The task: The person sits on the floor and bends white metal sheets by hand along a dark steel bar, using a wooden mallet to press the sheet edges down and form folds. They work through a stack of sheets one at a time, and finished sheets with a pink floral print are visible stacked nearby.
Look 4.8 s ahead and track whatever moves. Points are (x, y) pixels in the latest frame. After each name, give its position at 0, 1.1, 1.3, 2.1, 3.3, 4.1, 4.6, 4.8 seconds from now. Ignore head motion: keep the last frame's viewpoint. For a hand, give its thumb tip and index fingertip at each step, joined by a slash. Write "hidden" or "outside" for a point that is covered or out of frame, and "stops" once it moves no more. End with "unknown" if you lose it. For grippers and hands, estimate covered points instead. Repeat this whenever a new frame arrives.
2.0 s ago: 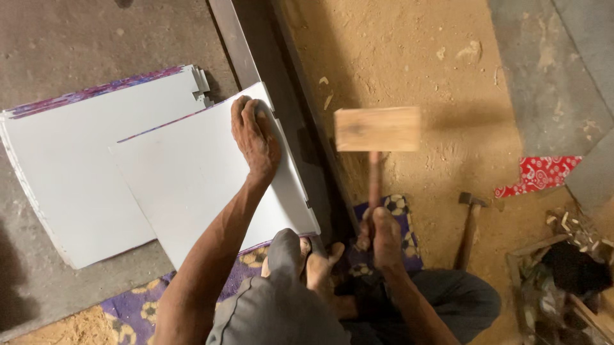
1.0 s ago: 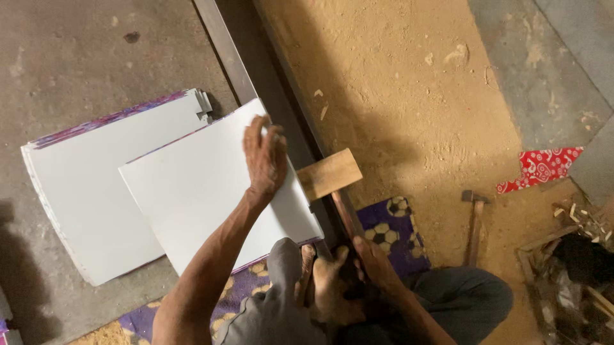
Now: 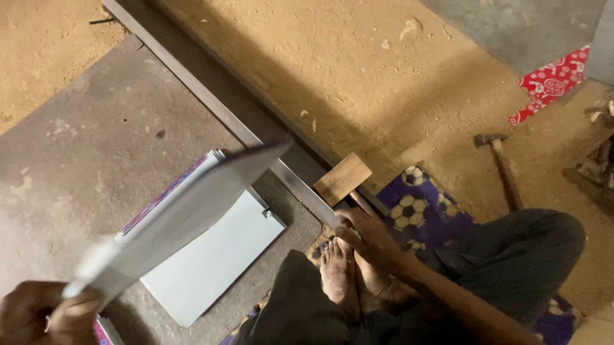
wooden mallet: (342, 179) (342, 179) (342, 179) (342, 179) (367, 188) (454, 173) (494, 182) (367, 209)
white metal sheet with floral edge: (182, 216) (271, 220) (271, 220) (263, 220) (251, 209) stops
left hand: (95, 259)/(72, 261) (230, 265)/(218, 272) (282, 241)/(264, 225) (331, 223)/(332, 190) (325, 224)/(322, 193) stops
right hand: (341, 229)/(341, 212) (363, 224)/(362, 218) (364, 227)/(365, 221) (365, 223)/(365, 215) (429, 248)/(431, 267) (467, 259)/(456, 262) (465, 269)/(456, 265) (449, 257)/(450, 267)

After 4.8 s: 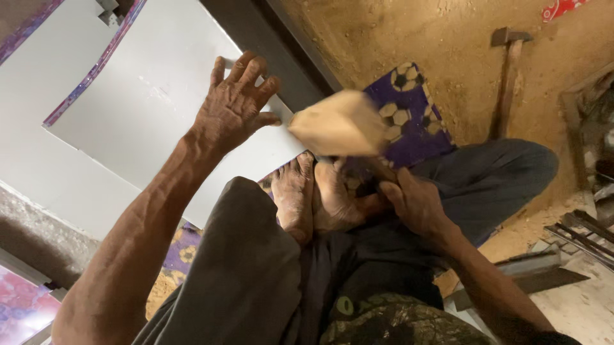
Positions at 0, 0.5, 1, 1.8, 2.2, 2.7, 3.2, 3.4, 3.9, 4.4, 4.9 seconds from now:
wooden mallet: (339, 125) (471, 117) (531, 99) (409, 99) (396, 110) outside outside outside outside outside outside
white metal sheet with floral edge: (178, 100) (177, 105) (177, 105) (197, 116) (204, 118) (226, 127) (228, 129) (229, 127) (229, 129) (226, 129) (223, 129)
left hand: (279, 124)/(277, 83) (275, 130)/(271, 87) (274, 131)/(268, 91) (292, 134)/(289, 91) (298, 131)/(293, 94) (226, 5)/outside (225, 4)/outside (226, 4)/outside (226, 6)/outside (225, 7)/outside (223, 10)/(223, 0)
right hand: (409, 178)/(406, 184) (427, 188)/(410, 187) (432, 193)/(407, 192) (407, 193)/(393, 203) (402, 196)/(390, 211) (385, 73)/(373, 94) (348, 54)/(346, 81) (347, 52)/(347, 78) (416, 61)/(396, 49) (436, 71)/(417, 49) (375, 79)/(376, 57)

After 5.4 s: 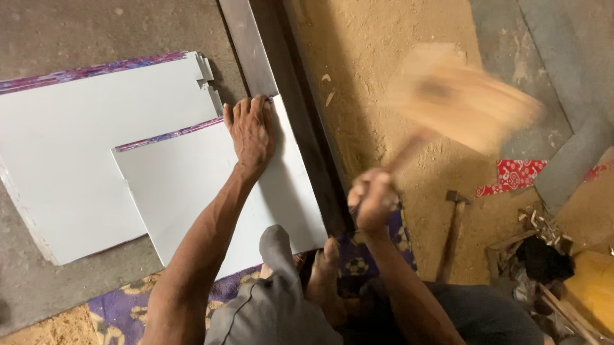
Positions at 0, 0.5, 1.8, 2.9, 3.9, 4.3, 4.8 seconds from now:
wooden mallet: (462, 100) (375, 85) (375, 172) (351, 110) (446, 263) (484, 240) (407, 176)
white metal sheet with floral edge: (221, 188) (221, 187) (206, 174) (212, 182) (206, 178) (202, 174) (200, 171)
left hand: (266, 105)/(265, 100) (268, 108)/(261, 90) (270, 125)/(260, 100) (272, 131)/(264, 106) (288, 149)/(287, 140) (284, 148)/(283, 141) (285, 145)/(283, 139)
right hand: (402, 177)/(381, 178) (366, 168)/(357, 177) (394, 244)/(388, 253) (374, 176)/(358, 190) (406, 280)/(394, 269) (449, 284)/(417, 283) (388, 248)/(372, 258)

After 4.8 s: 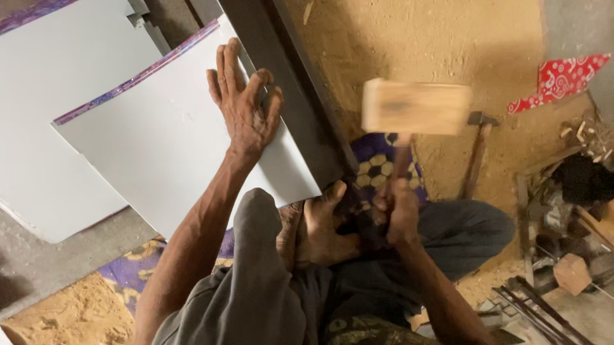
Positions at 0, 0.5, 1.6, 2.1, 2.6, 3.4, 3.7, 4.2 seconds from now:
wooden mallet: (416, 107) (467, 105) (339, 132) (339, 132) (339, 132) (363, 163) (490, 227) (512, 208)
white metal sheet with floral edge: (190, 134) (194, 135) (218, 152) (217, 146) (200, 137) (187, 117) stops
left hand: (274, 91)/(272, 85) (275, 84)/(275, 83) (325, 128)/(298, 126) (329, 121)/(299, 125) (319, 122)/(295, 126) (318, 113)/(284, 118) (318, 114)/(287, 118) (315, 110)/(286, 117)
right hand: (399, 188)/(383, 200) (409, 183)/(390, 191) (329, 180)/(330, 172) (320, 167)/(322, 169) (353, 199)/(361, 186) (377, 238)/(372, 237) (424, 275)/(407, 259) (418, 260)/(412, 247)

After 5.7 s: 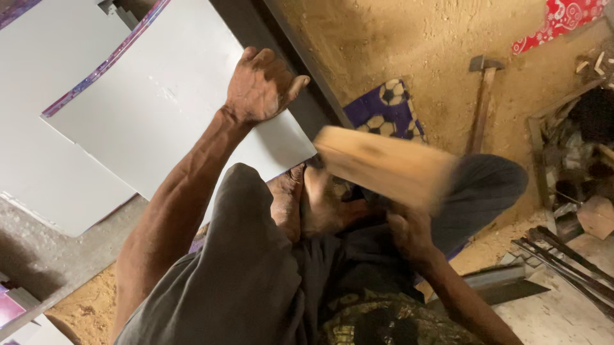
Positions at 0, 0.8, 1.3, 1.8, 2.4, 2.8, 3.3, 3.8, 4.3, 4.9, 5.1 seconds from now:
wooden mallet: (384, 168) (404, 141) (394, 115) (314, 13) outside outside outside (547, 127) (357, 85) (324, 29) outside
white metal sheet with floral edge: (180, 105) (186, 105) (196, 115) (212, 127) (209, 125) (209, 125) (210, 125) (205, 129) (198, 128) (202, 122) (205, 119)
left hand: (305, 79)/(276, 93) (309, 83)/(283, 92) (299, 63)/(286, 56) (212, 6)/outside (211, 7)/outside (210, 7)/outside outside/(217, 14) outside/(209, 26) outside/(208, 19) (230, 29)/(203, 2) (234, 31)/(210, 3)
right hand: (392, 209)/(394, 211) (391, 217)/(379, 221) (397, 198)/(385, 210) (357, 105)/(348, 125) (421, 95)/(398, 83) (386, 73)/(375, 78) (427, 107)/(409, 103) (409, 167)/(403, 150) (389, 172)/(391, 174) (368, 126)/(361, 131) (431, 94)/(402, 93)

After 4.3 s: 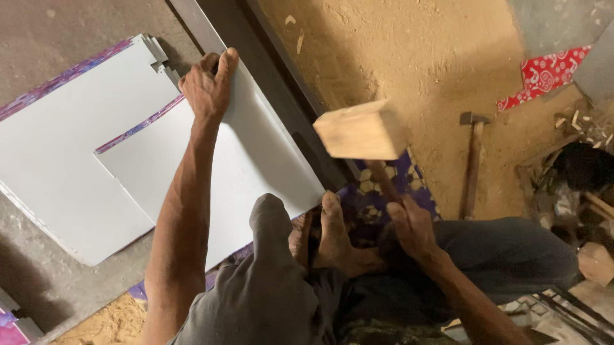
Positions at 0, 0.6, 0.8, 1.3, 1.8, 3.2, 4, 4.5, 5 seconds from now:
wooden mallet: (360, 131) (333, 83) outside (531, 27) (378, 81) (304, 21) (362, 110) (581, 179) (333, 134)
white metal sheet with floral edge: (211, 165) (215, 160) (218, 157) (218, 157) (217, 158) (225, 163) (192, 130) (182, 132) (187, 137)
left hand: (235, 47)/(229, 73) (249, 81)/(227, 59) (252, 83)/(233, 60) (252, 83)/(235, 59) (251, 83)/(233, 59) (263, 76)/(243, 50) (286, 122)/(253, 84) (296, 178)/(263, 120) (301, 177)/(269, 121)
right hand: (391, 213)/(393, 215) (370, 167)/(364, 172) (428, 140)/(402, 139) (400, 133)/(383, 138) (394, 169)/(389, 179) (339, 107)/(343, 129) (378, 182)/(375, 190) (478, 191)/(443, 172) (392, 195)/(389, 180)

